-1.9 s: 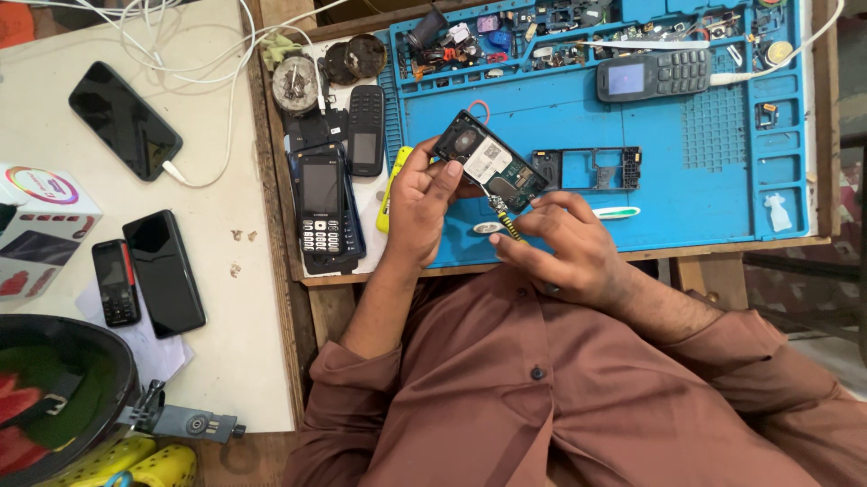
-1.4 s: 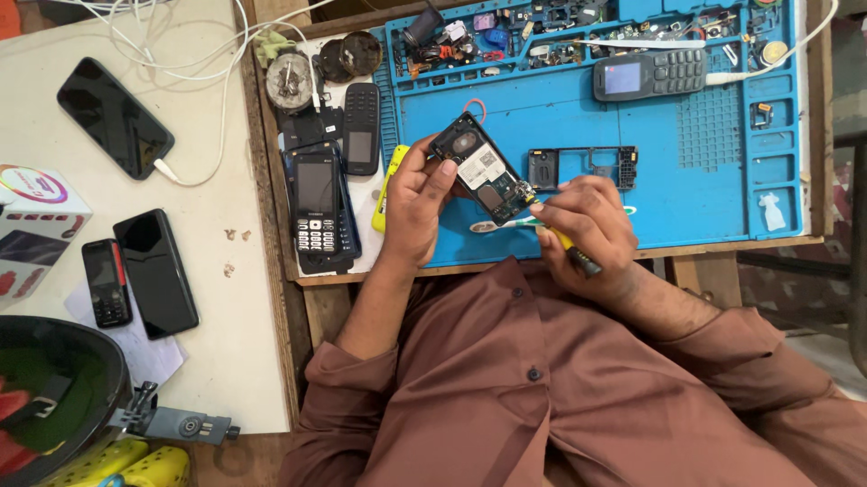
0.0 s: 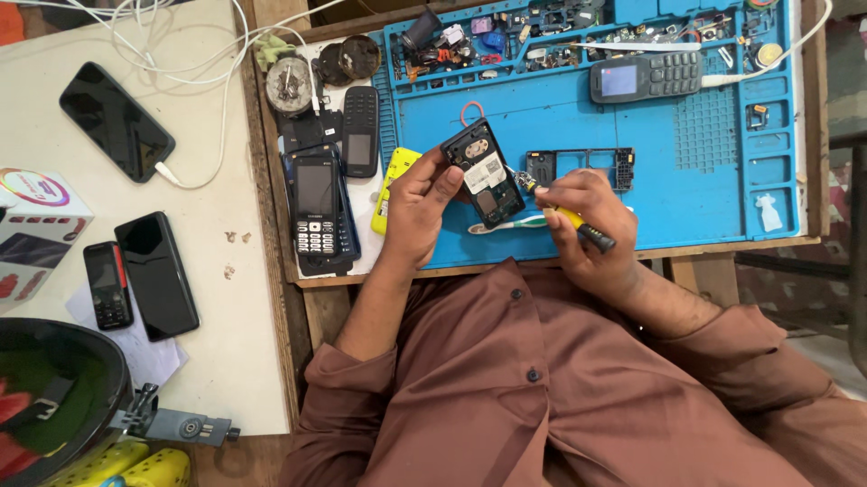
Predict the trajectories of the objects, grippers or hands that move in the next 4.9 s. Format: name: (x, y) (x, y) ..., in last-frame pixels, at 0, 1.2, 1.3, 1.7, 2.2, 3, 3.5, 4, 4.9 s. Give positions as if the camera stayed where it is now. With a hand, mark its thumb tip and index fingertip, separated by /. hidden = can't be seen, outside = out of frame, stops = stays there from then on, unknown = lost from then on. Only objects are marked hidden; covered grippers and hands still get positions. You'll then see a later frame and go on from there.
yellow and black screwdriver: (561, 212) (554, 243) (569, 244) (571, 241) (567, 235) (556, 229) (551, 229) (535, 250) (552, 215)
left hand: (458, 169)/(464, 142) (448, 162)/(462, 143) (445, 161)/(461, 143) (444, 162)/(458, 144) (451, 170)/(460, 145) (479, 188)/(465, 144) (481, 190)/(469, 147) (465, 173)/(454, 140) (465, 178)/(464, 138)
right hand: (550, 207)/(546, 190) (544, 231)/(537, 228) (558, 229)/(551, 229) (572, 222)/(562, 230) (556, 210)/(558, 224) (539, 212)/(552, 223) (528, 218)/(542, 225) (511, 238)/(516, 229) (535, 225)/(548, 195)

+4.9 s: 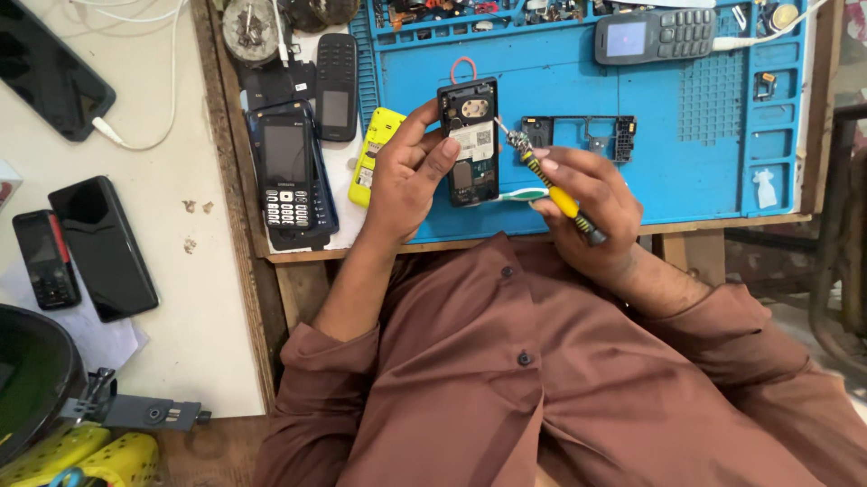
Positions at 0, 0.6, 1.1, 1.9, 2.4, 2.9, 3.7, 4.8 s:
yellow and black screwdriver: (551, 185) (561, 171) (561, 176) (550, 177) (552, 174) (547, 176) stops
right hand: (532, 196)/(549, 164) (548, 183)/(556, 145) (547, 185)/(550, 153) (539, 184)/(543, 158) (539, 182)/(542, 153) (537, 183)/(539, 158) stops

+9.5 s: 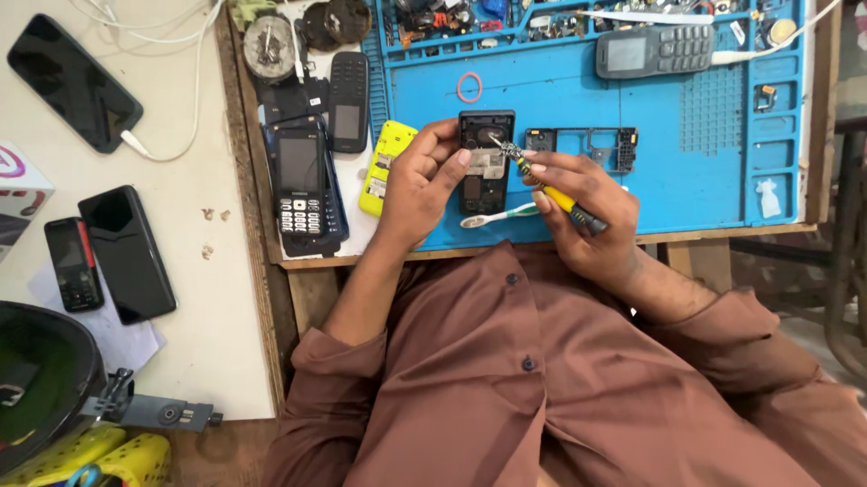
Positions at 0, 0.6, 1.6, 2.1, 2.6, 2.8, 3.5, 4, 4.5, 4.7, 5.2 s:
left hand: (467, 154)/(470, 125) (475, 160)/(474, 132) (484, 166)/(481, 131) stops

